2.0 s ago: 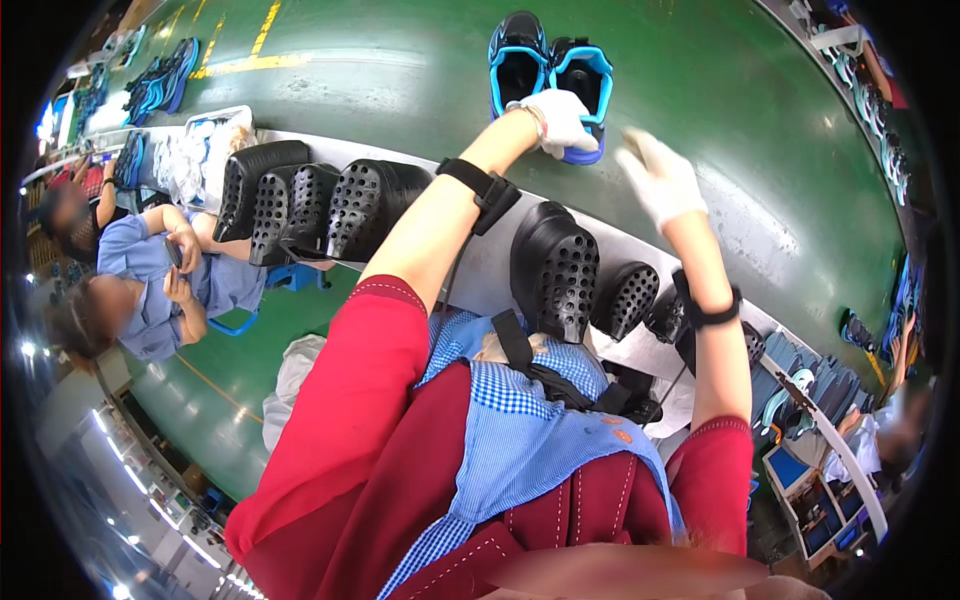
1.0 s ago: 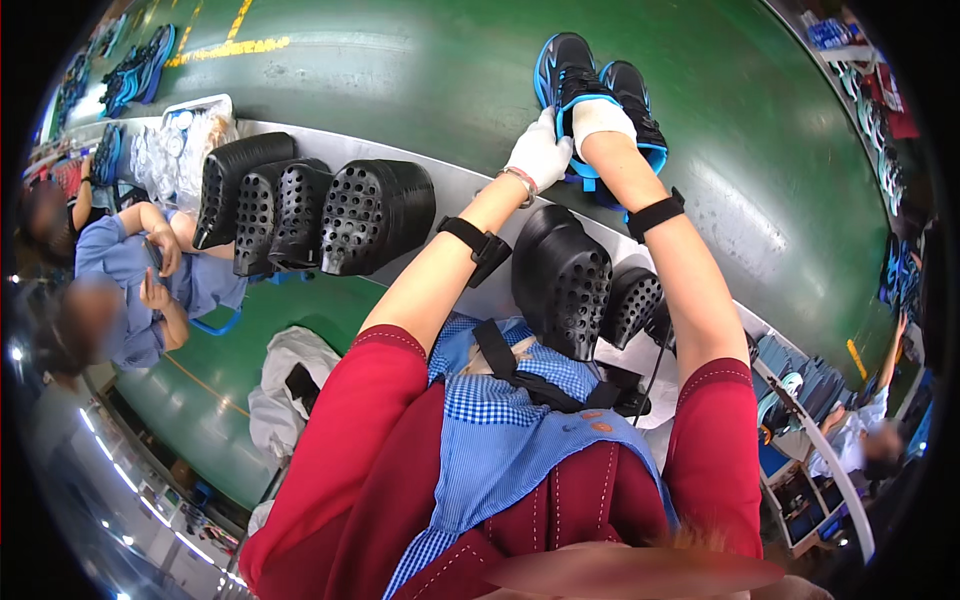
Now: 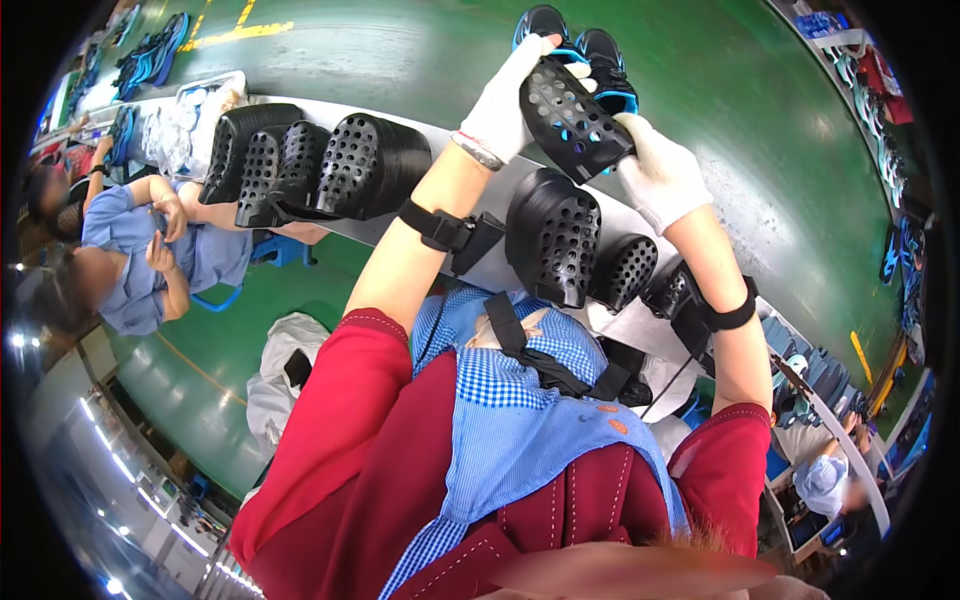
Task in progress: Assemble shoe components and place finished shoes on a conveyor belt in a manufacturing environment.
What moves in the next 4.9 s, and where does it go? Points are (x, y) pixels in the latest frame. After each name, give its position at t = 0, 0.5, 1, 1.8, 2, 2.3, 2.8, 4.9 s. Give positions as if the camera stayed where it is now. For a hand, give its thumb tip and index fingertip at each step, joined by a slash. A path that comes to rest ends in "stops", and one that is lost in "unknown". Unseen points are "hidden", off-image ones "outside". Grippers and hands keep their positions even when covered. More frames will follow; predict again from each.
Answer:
black and blue sneaker: (542, 30) (534, 48) (536, 83) (518, 64) (526, 56) (526, 59) (512, 47) (462, 12)
black perforated shoe insert: (573, 120) (540, 126) (592, 135) (629, 84) (569, 127) (542, 75) hidden hidden
black perforated shoe insert: (669, 289) (669, 289) (669, 289) (669, 289) (669, 289) (669, 289) hidden (694, 313)
left hand: (532, 42)/(561, 44) (524, 46)/(528, 68) (544, 37)/(540, 40) (521, 86)/(493, 65) (528, 90)/(505, 64) (522, 93)/(507, 73) (545, 118)/(535, 116) (569, 191)/(581, 165)
right hand: (628, 152)/(621, 122) (549, 145)/(580, 147) (608, 143)/(624, 171) (668, 114)/(639, 137) (607, 134)/(609, 165) (557, 78)/(584, 92) (527, 67)/(536, 72) (678, 345)/(703, 317)

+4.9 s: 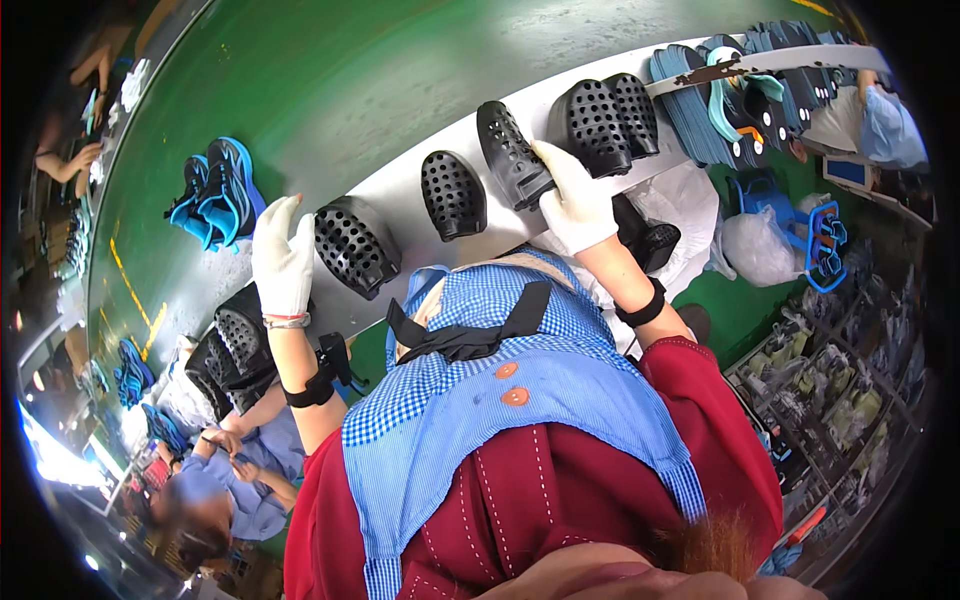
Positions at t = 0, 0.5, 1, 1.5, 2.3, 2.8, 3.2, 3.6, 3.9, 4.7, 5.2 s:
black perforated shoe insert: (513, 154) (543, 141) (499, 171) (443, 187) (451, 177) (452, 182) (460, 179) (476, 175) (497, 162) (535, 155) (526, 163)
small stack of black shoe inserts: (453, 195) (453, 195) (453, 195) (453, 195) (455, 189) (455, 190) (465, 186) (478, 181) (497, 170) (534, 163) (523, 168)
left hand: (307, 219)/(296, 198) (305, 215)/(293, 191) (369, 196)/(361, 171) (415, 219)/(406, 199) (461, 236)/(444, 188) (437, 220)/(425, 179) (462, 233)/(462, 178) (463, 207)/(482, 180) (464, 167)/(493, 137) (518, 184)/(528, 152) (459, 208)/(460, 161)
right hand: (557, 188)/(541, 143) (585, 183)/(576, 132) (546, 188)/(527, 148) (482, 204)/(453, 182) (473, 226)/(459, 182) (512, 222)/(507, 177) (548, 232)/(549, 214) (547, 274)/(554, 260) (545, 281)/(550, 272) (543, 204)/(550, 179) (564, 211)/(567, 189)

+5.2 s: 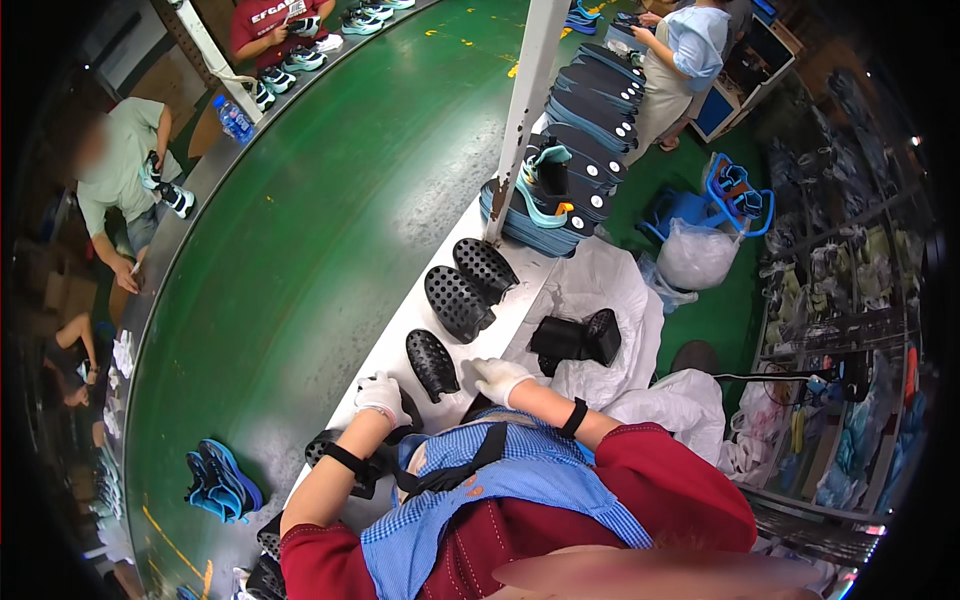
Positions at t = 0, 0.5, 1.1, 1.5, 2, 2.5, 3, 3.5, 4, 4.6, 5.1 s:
black perforated shoe insert: (432, 364) (432, 364) (432, 364) (432, 364) (432, 364) (427, 368) (430, 363) (433, 364) (427, 365) (435, 345) (365, 422)
small stack of black shoe inserts: (432, 369) (432, 369) (432, 369) (432, 369) (432, 369) (430, 373) (433, 367) (437, 368) (430, 369) (376, 400) (376, 400)
left hand: (405, 424)/(388, 387) (397, 407)/(375, 380) (385, 388)/(367, 386) (378, 386)/(359, 387) (370, 366)/(350, 356) (421, 349)/(408, 320) (427, 386)/(422, 351) (440, 395)/(427, 355) (413, 392)/(405, 363) (334, 470)/(320, 450) (338, 479)/(298, 454)
right hand: (479, 385)/(475, 365) (478, 388)/(472, 368) (483, 386)/(482, 375) (485, 388)/(482, 377) (489, 393)/(487, 386) (531, 329)/(530, 316) (477, 359)/(473, 348) (447, 389)/(444, 355) (453, 377)/(446, 350) (443, 359)/(439, 359) (361, 448)/(349, 430)

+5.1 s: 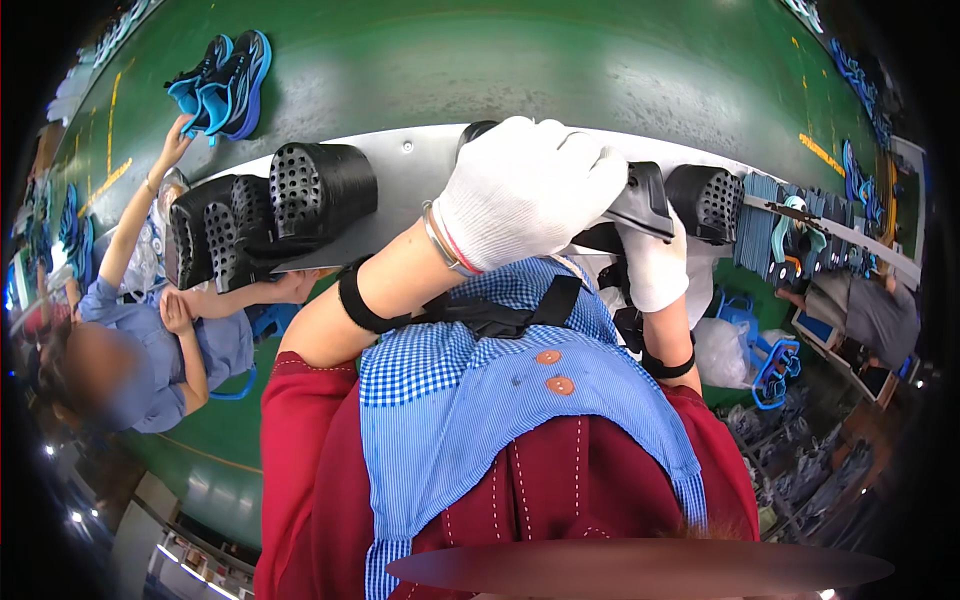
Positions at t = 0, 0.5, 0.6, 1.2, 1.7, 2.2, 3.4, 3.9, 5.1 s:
black perforated shoe insert: (636, 198) (608, 239) (620, 238) (633, 170) (643, 175) (619, 221) hidden hidden hidden
blue chair with slatted seat: hidden hidden hidden hidden hidden (483, 381) (516, 367) (528, 379) (531, 370)
left hand: (592, 216)/(614, 153) (617, 249)/(601, 201) (620, 243)/(622, 201) (609, 185)/(627, 164) (452, 221)/(452, 197) (455, 381)/(454, 380) (476, 418)/(482, 411) (466, 432)/(471, 426) (506, 439)/(511, 434)
right hand: (615, 212)/(611, 182) (614, 225)/(601, 196) (629, 228)/(618, 196) (629, 201)/(628, 178) (655, 181)/(661, 151) (602, 141)/(581, 116) (275, 435)/(278, 435) (308, 491)/(311, 489) (547, 457)/(553, 452)

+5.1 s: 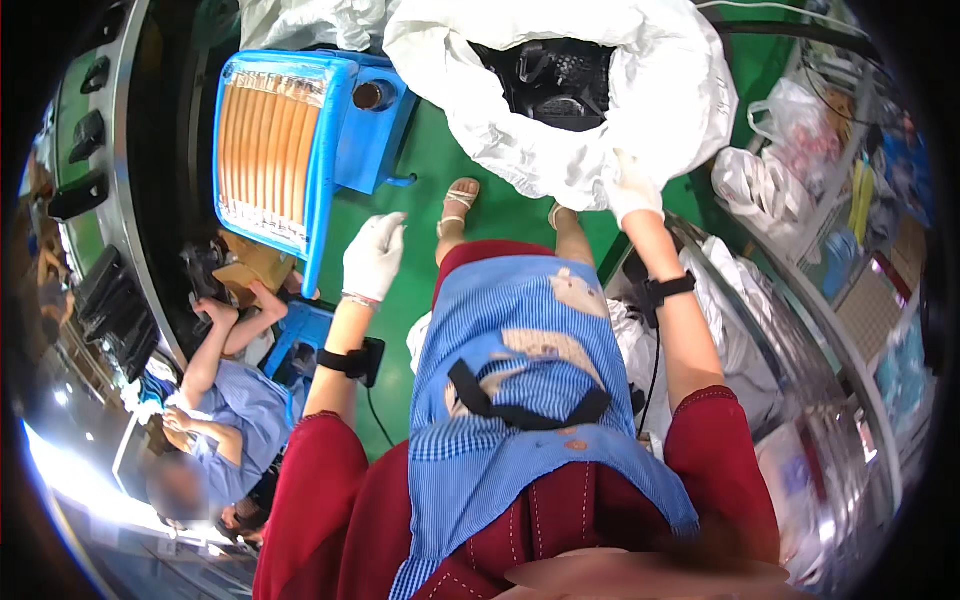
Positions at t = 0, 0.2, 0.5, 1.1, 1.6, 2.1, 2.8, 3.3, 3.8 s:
thick stack of black shoe inserts: hidden hidden hidden (530, 81) (554, 129) (540, 141) (547, 126) (551, 147) (503, 137)
left hand: (402, 229)/(403, 216) (480, 176)/(482, 163) (514, 89)/(507, 77) (510, 78)/(513, 72) (545, 138)/(508, 114) (542, 146)/(510, 120) (541, 159)/(521, 106) (542, 135)/(541, 125) (479, 122)/(496, 116)
right hand: (604, 169)/(611, 152) (599, 120)/(606, 100) (555, 81)/(562, 66) (537, 75)/(541, 76) (579, 152)/(565, 139) (596, 146)/(584, 136) (582, 112)/(572, 103) (571, 101)/(556, 101) (621, 124)/(619, 115)

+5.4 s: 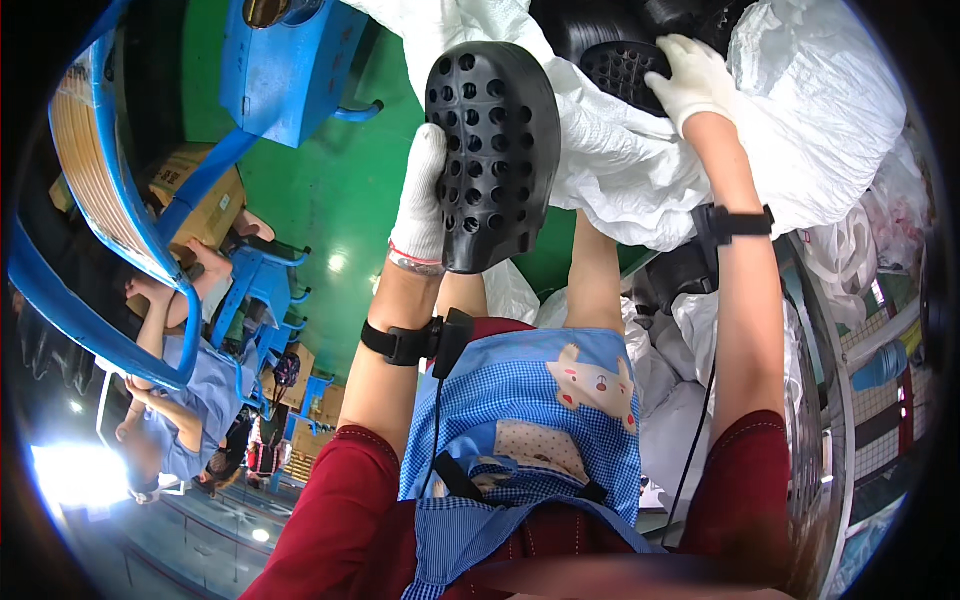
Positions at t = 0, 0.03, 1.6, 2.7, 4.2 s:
thick stack of black shoe inserts: (492, 153) (493, 153) outside (250, 547) (167, 473)
thin stack of black shoe inserts: (626, 75) (626, 76) outside (253, 572) (185, 513)
black perforated shoe insert: hidden hidden hidden (230, 552) (135, 539)
left hand: (417, 125)/(472, 110) (419, 124)/(474, 109) (172, 565)/outside (243, 541)/(226, 550) (160, 468)/(142, 458)
right hand: (653, 70)/(665, 38) (656, 74)/(666, 43) outside (218, 563)/(198, 545) (179, 572)/(123, 539)

